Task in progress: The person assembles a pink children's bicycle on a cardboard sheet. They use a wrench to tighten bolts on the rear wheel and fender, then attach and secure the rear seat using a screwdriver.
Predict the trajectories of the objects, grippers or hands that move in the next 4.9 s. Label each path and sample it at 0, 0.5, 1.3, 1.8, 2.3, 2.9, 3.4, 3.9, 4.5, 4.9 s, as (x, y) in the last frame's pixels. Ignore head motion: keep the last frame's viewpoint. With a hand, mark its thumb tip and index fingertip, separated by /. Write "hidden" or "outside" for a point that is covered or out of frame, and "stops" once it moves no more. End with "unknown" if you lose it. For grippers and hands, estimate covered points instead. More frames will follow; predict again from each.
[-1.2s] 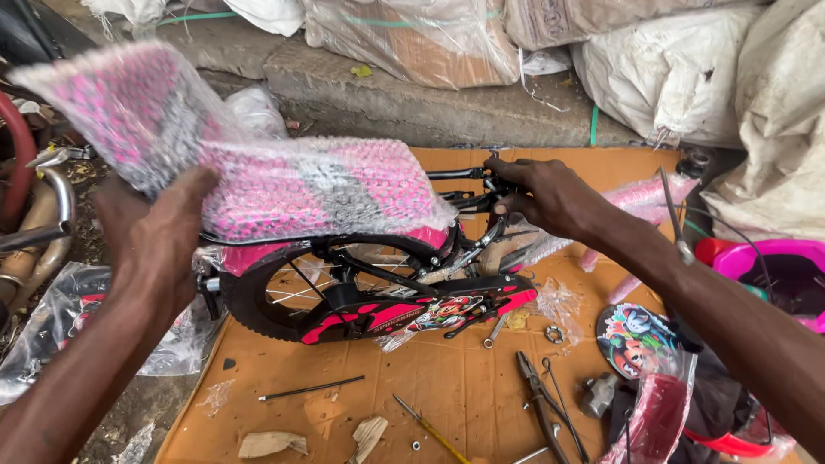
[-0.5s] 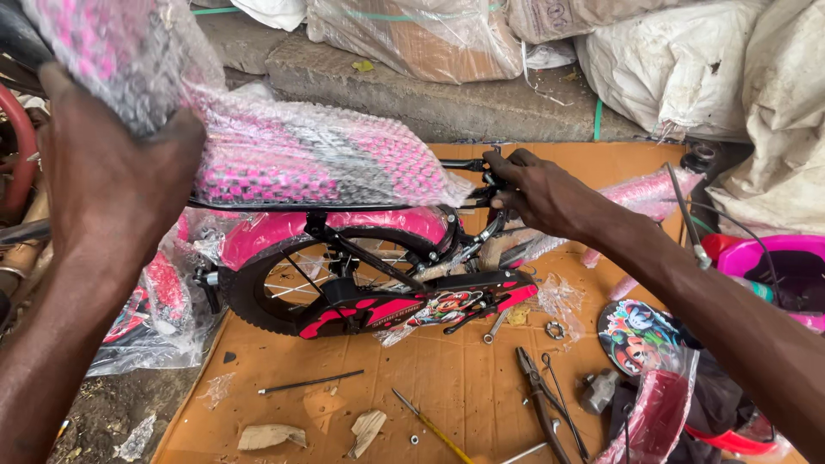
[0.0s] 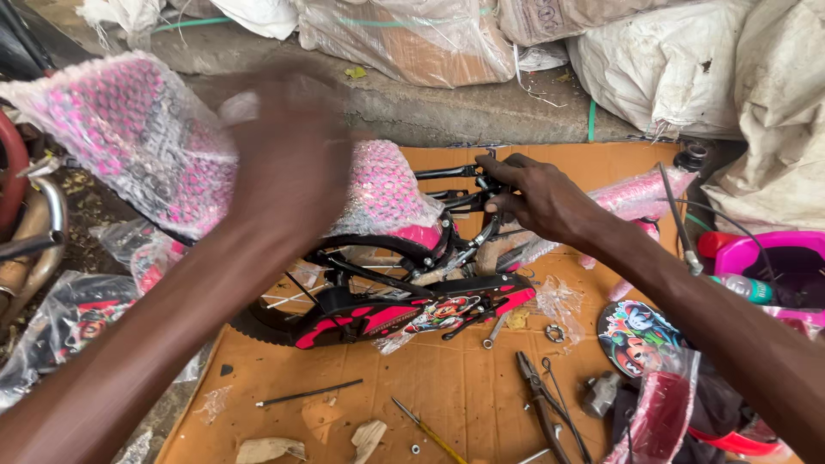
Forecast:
bubble-wrapped pink rear seat: (206, 174) (222, 187) (221, 186) (220, 181) (212, 183) (210, 188) (226, 187) (222, 193) (215, 197) (221, 192)
left hand: (321, 156)/(323, 144) (455, 184)/(436, 190) (463, 185)/(449, 174) (456, 180)/(436, 186) (457, 178)/(443, 167) (456, 179)/(441, 174) (454, 181)/(442, 182) (458, 187)/(445, 173) (458, 181)/(449, 173) (458, 188)/(447, 178)
right hand: (492, 203)/(483, 157) (484, 207)/(487, 156) (480, 214)/(489, 172) (481, 204)/(479, 152) (476, 200)/(471, 145) (482, 203)/(479, 163) (495, 211)/(486, 159) (474, 160)/(475, 175) (476, 150)/(467, 179) (496, 192)/(504, 168)

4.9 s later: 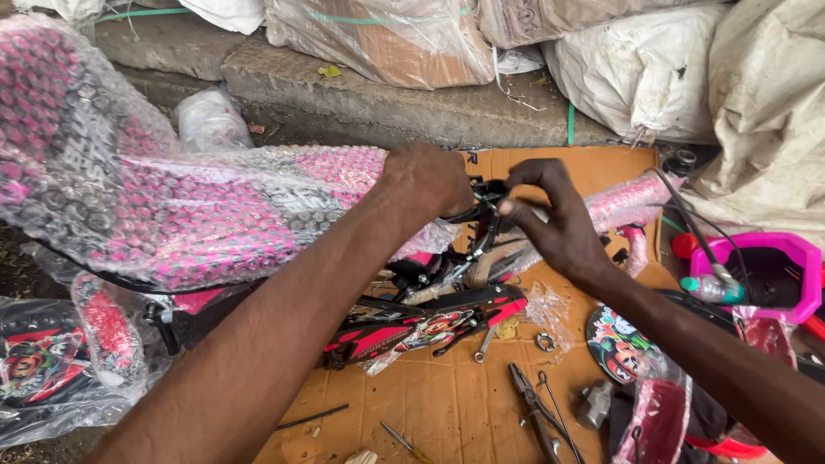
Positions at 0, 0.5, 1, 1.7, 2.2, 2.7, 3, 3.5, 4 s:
bubble-wrapped pink rear seat: (181, 206) (183, 205) (181, 201) (181, 206) (178, 208) (185, 200) (186, 196) (180, 197) (221, 199)
left hand: (453, 195)/(439, 183) (451, 199)/(436, 181) (454, 197)/(437, 183) (447, 198)/(435, 188) (449, 195)/(432, 191) (455, 196)/(435, 190) (457, 193)/(438, 185) (454, 194)/(438, 186) (481, 214)/(451, 185)
right hand: (499, 201)/(507, 175) (491, 214)/(500, 215) (489, 217)/(505, 209) (476, 220)/(476, 162) (482, 219)/(472, 171) (476, 229)/(480, 170) (491, 208)/(483, 163) (489, 210)/(481, 172) (495, 209)/(479, 170)

